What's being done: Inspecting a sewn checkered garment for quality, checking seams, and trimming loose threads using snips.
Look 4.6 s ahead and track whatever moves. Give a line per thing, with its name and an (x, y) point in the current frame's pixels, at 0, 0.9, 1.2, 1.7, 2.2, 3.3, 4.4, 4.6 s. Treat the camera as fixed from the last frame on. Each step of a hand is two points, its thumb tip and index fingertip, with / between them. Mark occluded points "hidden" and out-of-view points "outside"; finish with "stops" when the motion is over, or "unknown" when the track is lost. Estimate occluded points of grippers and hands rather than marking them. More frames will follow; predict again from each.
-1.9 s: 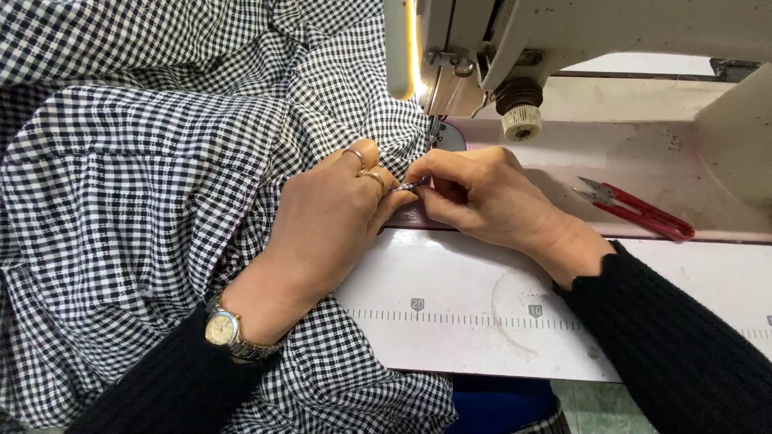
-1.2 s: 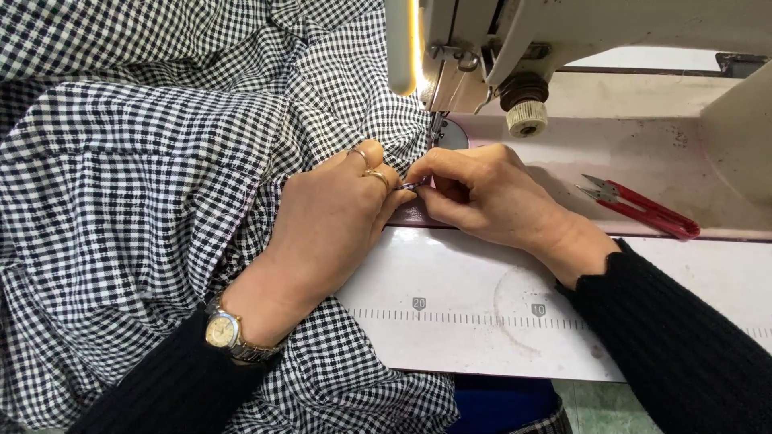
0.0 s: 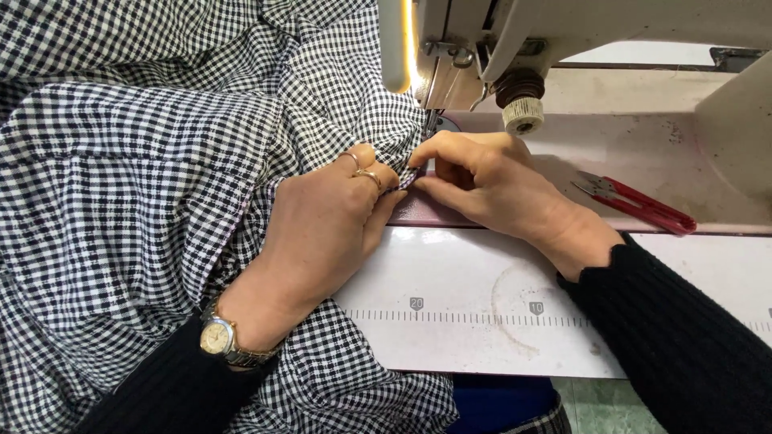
black-and-white checkered garment: (193, 178) (198, 177) (198, 177) (200, 176) (186, 187) (223, 179) (229, 176) (221, 177)
left hand: (401, 195)/(385, 190) (399, 192)/(381, 195) (404, 199)/(383, 194) (398, 193)/(382, 195) (388, 214)/(378, 225) (436, 263)/(407, 204) (435, 263)/(428, 200) (428, 265)/(422, 210)
right hand: (418, 185)/(413, 166) (407, 195)/(404, 185) (410, 187)/(409, 190) (408, 193)/(408, 186) (419, 204)/(413, 206) (441, 253)/(428, 256) (446, 246)/(425, 240) (445, 246)/(424, 241)

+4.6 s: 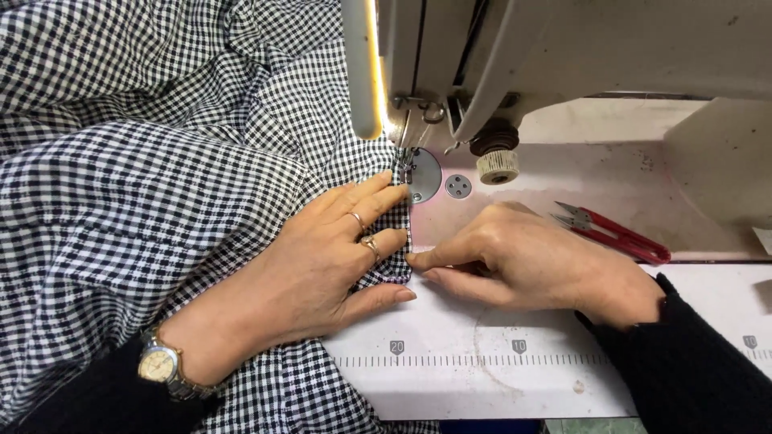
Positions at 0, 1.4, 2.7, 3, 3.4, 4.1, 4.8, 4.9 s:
left hand: (412, 298)/(403, 240) (415, 294)/(407, 217) (414, 290)/(408, 216) (416, 292)/(402, 217) (414, 292)/(407, 213) (409, 285)/(409, 211) (412, 286)/(411, 206) (401, 287)/(407, 212)
right hand: (428, 278)/(407, 272) (423, 288)/(411, 284) (422, 285)/(424, 291) (423, 283)/(421, 285) (448, 244)/(410, 231) (428, 261)/(404, 252) (437, 243)/(412, 234) (431, 235)/(410, 229)

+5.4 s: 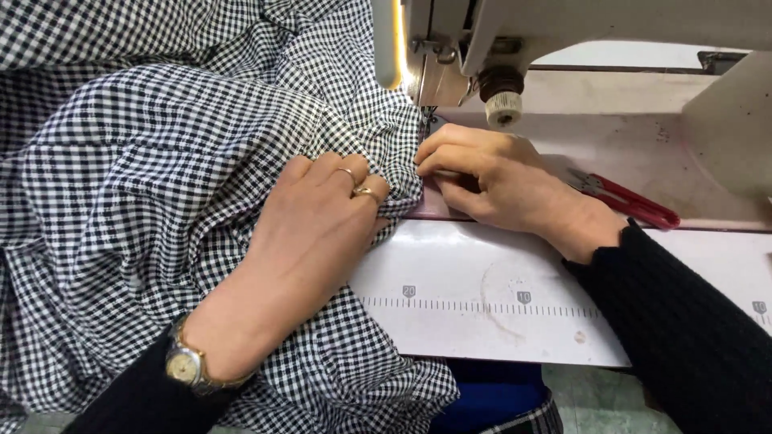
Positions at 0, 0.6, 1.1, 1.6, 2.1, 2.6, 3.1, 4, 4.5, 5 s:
black-and-white checkered garment: (205, 175) (201, 171) (204, 169) (207, 168) (208, 167) (207, 168) (219, 173) (218, 163) (214, 167) (219, 169)
left hand: (379, 221)/(369, 208) (403, 203)/(397, 176) (405, 194)/(390, 188) (405, 193)/(390, 190) (406, 190)/(385, 196) (402, 187)/(366, 221) (403, 227)/(401, 239) (408, 250)/(416, 223) (372, 216)/(393, 203) (408, 183)/(397, 181)
right hand: (430, 181)/(420, 181) (421, 180)/(422, 178) (421, 181)/(414, 176) (424, 182)/(415, 181) (425, 184)/(414, 184) (427, 190)/(415, 188) (436, 206)/(420, 194) (444, 245)/(412, 229) (432, 176)/(411, 168) (419, 180)/(419, 179)

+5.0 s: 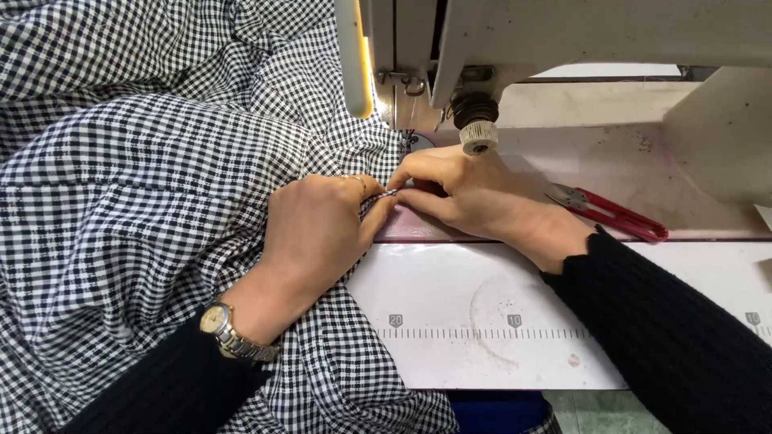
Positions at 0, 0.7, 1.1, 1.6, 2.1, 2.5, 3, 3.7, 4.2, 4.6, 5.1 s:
black-and-white checkered garment: (191, 199) (196, 198) (199, 197) (202, 195) (201, 197) (200, 196) (200, 196) (201, 196) (199, 194) (211, 199) (223, 185)
left hand: (385, 197)/(373, 196) (380, 199)/(380, 192) (392, 194)/(378, 179) (395, 197)/(374, 198) (398, 199)/(371, 201) (386, 204)/(377, 197) (389, 209)/(366, 201) (391, 211)/(371, 199) (385, 206)/(364, 201) (397, 240)/(386, 277) (421, 282)/(410, 191)
right hand: (395, 193)/(395, 192) (397, 191)/(395, 189) (397, 188)/(400, 189) (394, 196)/(393, 190) (391, 198)/(389, 194) (394, 197)/(392, 192) (389, 195)/(388, 199) (390, 193)/(389, 199) (389, 194)/(388, 199) (410, 231)/(398, 214) (438, 230)/(412, 221)

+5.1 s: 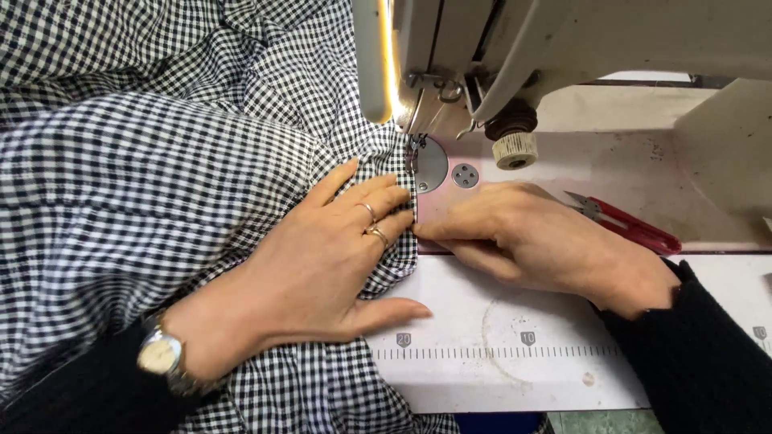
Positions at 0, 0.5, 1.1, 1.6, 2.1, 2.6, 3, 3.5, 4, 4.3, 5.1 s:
black-and-white checkered garment: (199, 203) (208, 187) (214, 192) (216, 191) (195, 209) (183, 250) (179, 251) (184, 243) (203, 229) (214, 222) (247, 197)
left hand: (429, 316)/(414, 209) (390, 288)/(416, 211) (397, 275)/(415, 200) (393, 271)/(410, 209) (405, 275)/(405, 223) (365, 319)/(375, 304) (411, 280)/(395, 249) (403, 253)/(390, 252) (418, 322)/(417, 312) (484, 313)/(434, 253) (428, 251)/(417, 242)
right hand: (444, 253)/(416, 242) (441, 255)/(409, 241) (441, 243)/(413, 226) (439, 239)/(411, 221) (435, 225)/(413, 214) (435, 240)/(426, 234) (428, 235)/(423, 236) (425, 236)/(422, 235) (458, 269)/(441, 265) (464, 282)/(438, 285) (457, 272)/(433, 273)

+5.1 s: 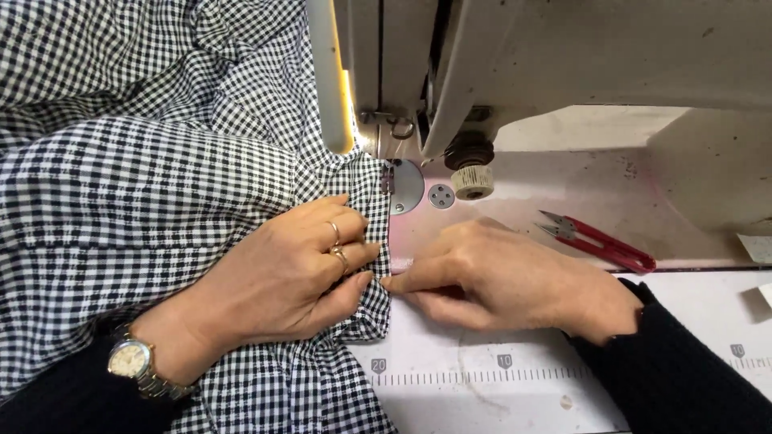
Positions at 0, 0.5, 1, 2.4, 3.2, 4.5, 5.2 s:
black-and-white checkered garment: (183, 223) (155, 228) (162, 227) (173, 227) (170, 226) (165, 229) (115, 283)
left hand: (376, 275)/(369, 265) (365, 283)/(382, 236) (354, 281)/(380, 236) (354, 273)/(356, 264) (353, 276)/(371, 252) (355, 271)/(369, 257) (405, 428)/(367, 311)
right hand: (409, 296)/(386, 297) (402, 305)/(379, 304) (395, 307)/(366, 300) (393, 305)/(367, 296) (393, 304)/(367, 295) (395, 300)/(373, 279) (397, 273)/(370, 270)

